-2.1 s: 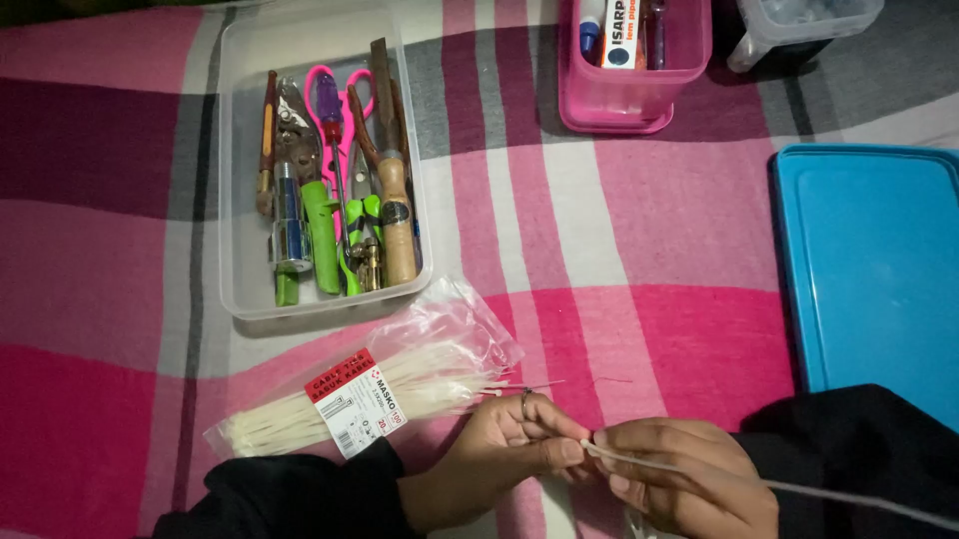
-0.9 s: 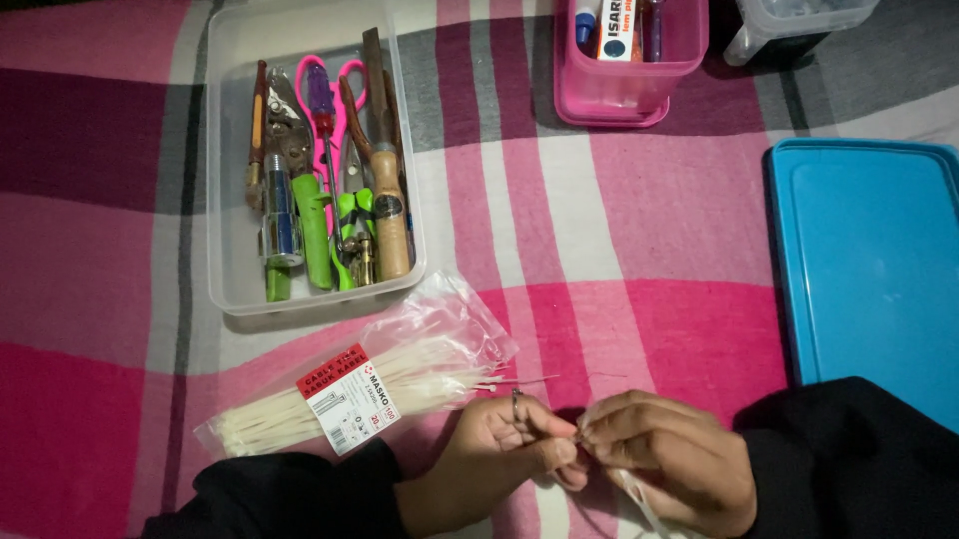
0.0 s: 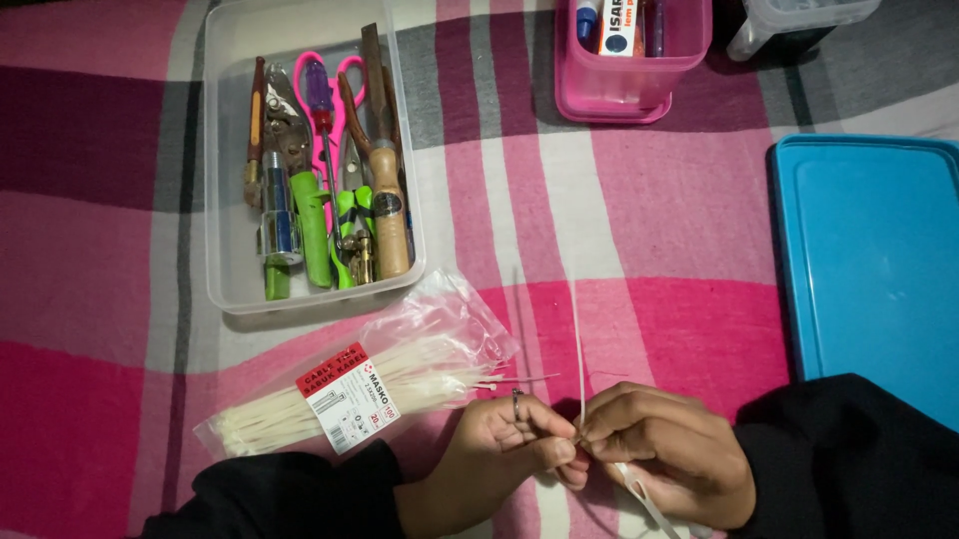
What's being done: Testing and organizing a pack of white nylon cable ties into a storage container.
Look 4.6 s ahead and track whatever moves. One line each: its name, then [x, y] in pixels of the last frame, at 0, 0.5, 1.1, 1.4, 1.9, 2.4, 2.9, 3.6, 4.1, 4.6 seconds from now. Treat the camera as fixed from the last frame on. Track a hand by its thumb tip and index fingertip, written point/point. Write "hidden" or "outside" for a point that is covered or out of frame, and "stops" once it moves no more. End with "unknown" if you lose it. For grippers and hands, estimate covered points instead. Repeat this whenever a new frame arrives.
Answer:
white nylon cable tie: [580, 364] [586, 434] [622, 357] [617, 359] [614, 363] [614, 359] [644, 377] [652, 367] [600, 374] [591, 414]
white plastic tube with cord: [635, 487] [635, 494] [636, 496] [631, 499] [632, 498] [629, 487] [627, 480] [630, 490] [607, 497] [617, 496]
left hand: [561, 446]/[568, 438] [564, 444]/[574, 436] [558, 440]/[543, 383] [563, 458]/[561, 409] [565, 447]/[565, 438] [563, 445]/[560, 434] [559, 439]/[556, 432] [562, 447]/[559, 434] [567, 470]/[557, 454] [565, 453]/[555, 438]
right hand: [595, 464]/[602, 449] [588, 460]/[599, 445] [596, 480]/[598, 450] [593, 490]/[601, 465] [592, 476]/[602, 457] [584, 469]/[601, 455] [586, 460]/[593, 441] [585, 467]/[594, 453] [594, 484]/[590, 469] [599, 471]/[596, 460]

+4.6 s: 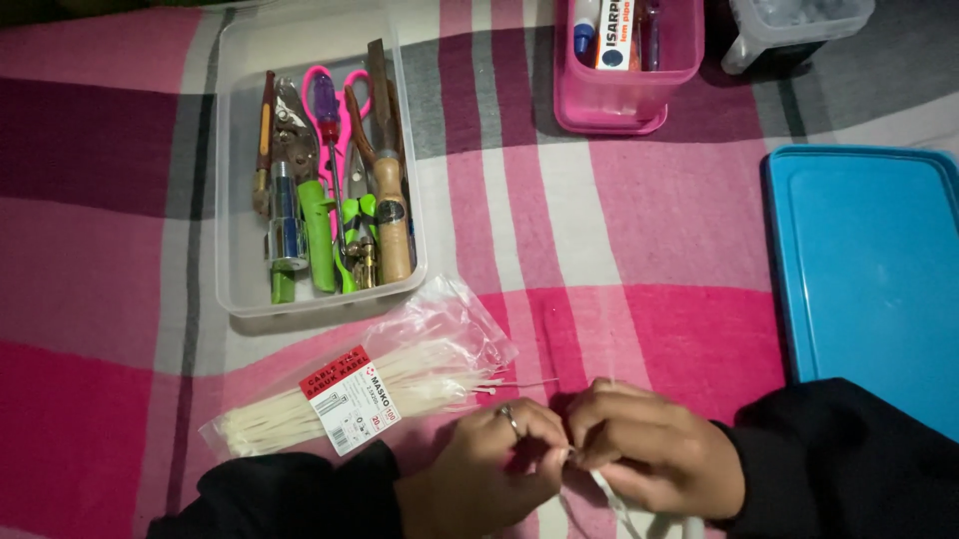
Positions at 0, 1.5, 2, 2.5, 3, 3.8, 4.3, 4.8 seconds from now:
white nylon cable tie: [587, 419] [565, 328] [689, 382] [684, 393] [666, 354] [709, 410] [684, 405] [636, 444]
white plastic tube with cord: [611, 499] [637, 430] [596, 357] stops
left hand: [562, 457]/[552, 442] [521, 377]/[526, 357] [561, 424]/[565, 417] [568, 442]/[563, 417] [550, 420]/[559, 408] [549, 433]/[555, 415] [546, 432]/[550, 418] [551, 422]/[562, 414]
right hand: [595, 475]/[592, 464] [628, 365]/[605, 341] [588, 439]/[568, 387] [598, 440]/[588, 424] [638, 365]/[595, 354] [678, 422]/[635, 427] [675, 392]/[684, 369] [676, 528]/[694, 519]

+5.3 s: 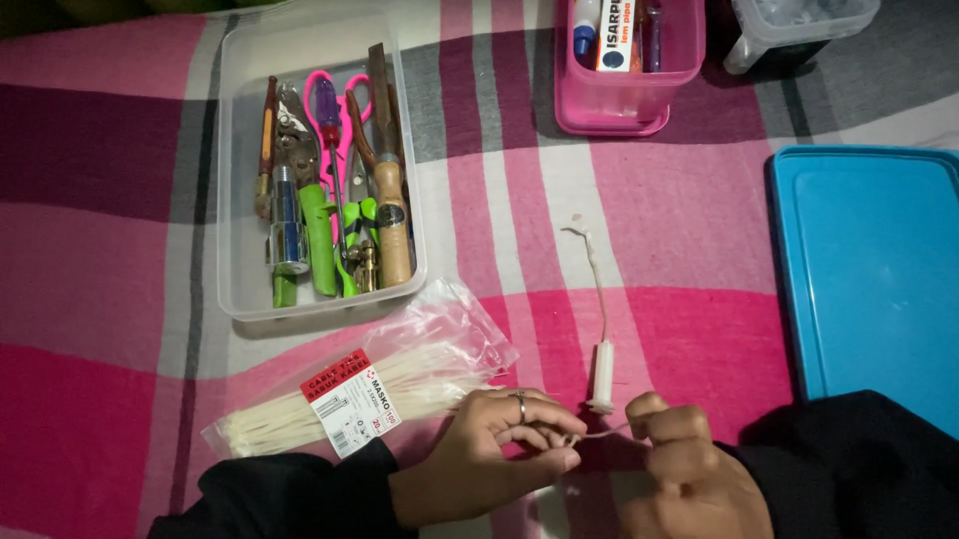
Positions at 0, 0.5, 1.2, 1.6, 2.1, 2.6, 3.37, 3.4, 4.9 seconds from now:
white nylon cable tie: [623, 428] [606, 401] [615, 413] [621, 414] [620, 416] [618, 417] [605, 463] stops
left hand: [568, 461]/[579, 435] [551, 438]/[568, 422] [555, 448]/[567, 429] [557, 457]/[568, 437] [557, 463]/[565, 442] [553, 445]/[569, 436] [569, 465]/[561, 458] [568, 459]/[560, 458] [560, 489]/[550, 483]
right hand: [615, 522]/[630, 499] [593, 458]/[586, 424] [601, 460]/[590, 421] [609, 468]/[597, 428] [604, 464]/[595, 431] [603, 455]/[593, 408] [590, 473]/[599, 463] [590, 475]/[600, 464] [582, 481]/[583, 478]

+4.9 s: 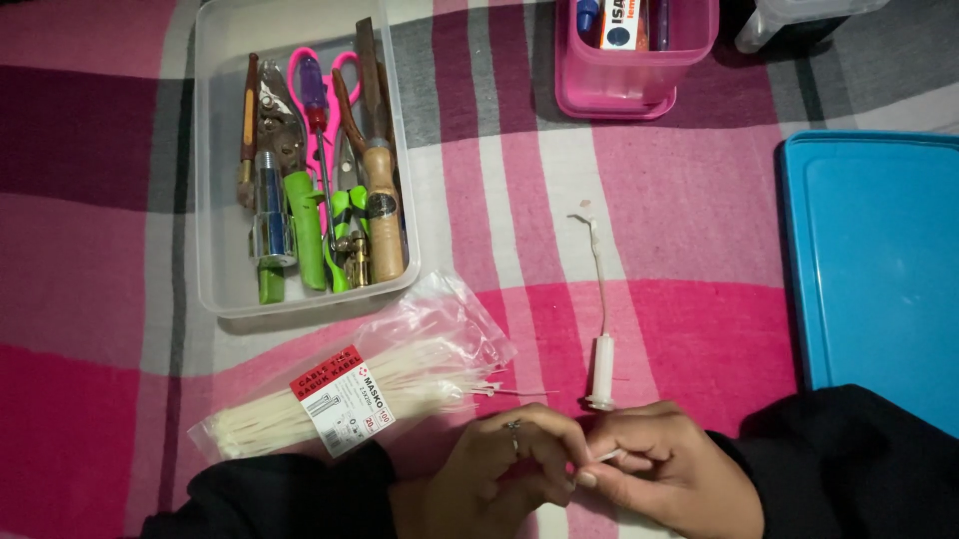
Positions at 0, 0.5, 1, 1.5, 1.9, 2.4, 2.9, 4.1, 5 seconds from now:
white nylon cable tie: [610, 455] [602, 416] [617, 396] [624, 397] [624, 395] [623, 395] [616, 395] stops
left hand: [564, 488]/[553, 481] [574, 472]/[553, 455] [573, 468]/[551, 454] [577, 474]/[559, 456] [580, 481]/[556, 457] [581, 483]/[554, 469] [581, 489]/[567, 468] [577, 488]/[568, 483] [576, 493]/[568, 482]
right hand: [586, 476]/[586, 473] [620, 465]/[620, 452] [595, 464]/[596, 443] [586, 464]/[602, 456] [584, 461]/[602, 451] [583, 460]/[599, 448] [583, 463]/[595, 450] [587, 474]/[595, 460] [585, 478]/[591, 458]

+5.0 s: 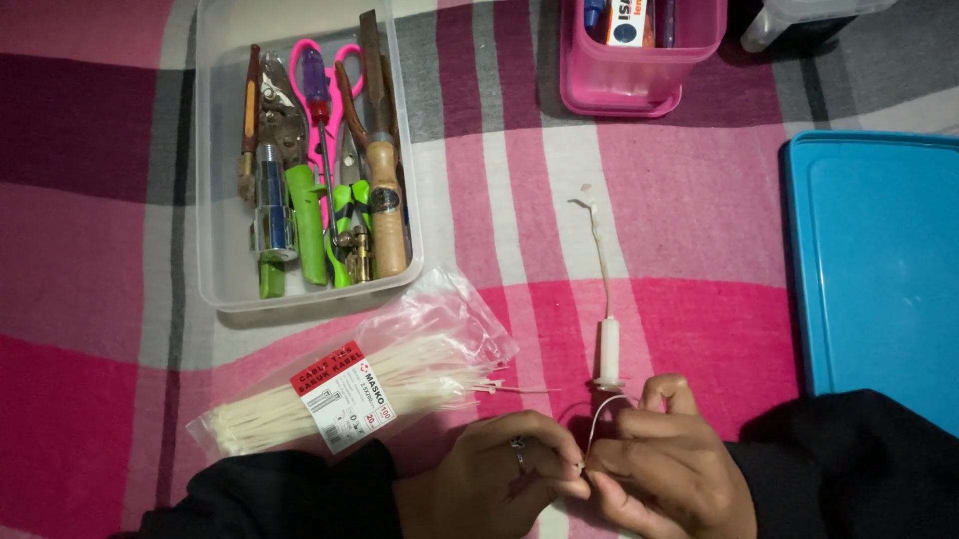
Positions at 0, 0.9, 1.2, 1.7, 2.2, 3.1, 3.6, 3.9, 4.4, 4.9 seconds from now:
white nylon cable tie: [614, 397] [610, 397] [610, 397] [618, 394] [621, 396] [595, 444] [589, 436] [588, 438] stops
left hand: [578, 492]/[570, 481] [576, 493]/[564, 484] [577, 497]/[568, 487] [580, 487]/[570, 459] [573, 460]/[564, 451] [579, 470]/[564, 440] [574, 455]/[563, 425] [573, 451]/[563, 424] [567, 459]/[552, 426] [573, 464]/[571, 435]
right hand: [587, 477]/[593, 458] [587, 475]/[587, 458] [589, 476]/[591, 464] [592, 472]/[606, 467] [598, 468]/[612, 460] [582, 450]/[585, 431] [587, 451]/[587, 423] [587, 452]/[582, 431] [590, 461]/[591, 443] [597, 456]/[610, 447]

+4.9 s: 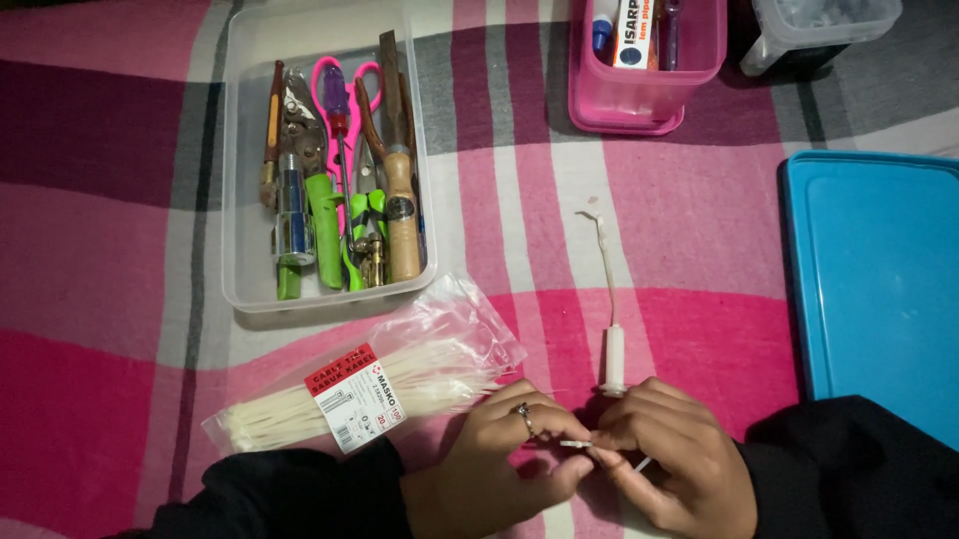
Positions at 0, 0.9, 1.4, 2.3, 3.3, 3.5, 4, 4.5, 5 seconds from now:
left hand: [577, 465]/[576, 436] [581, 462]/[571, 451] [579, 465]/[569, 457] [572, 471]/[560, 464] [562, 461]/[552, 453] [558, 456]/[558, 438] [557, 455]/[558, 440] [559, 461]/[563, 441] [552, 451]/[550, 433]
right hand: [601, 458]/[614, 449] [600, 462]/[608, 454] [599, 468]/[607, 460] [621, 474]/[615, 458] [626, 455]/[627, 452] [625, 456]/[622, 453] [622, 445]/[626, 448] [627, 439]/[625, 444] [610, 465]/[606, 462]

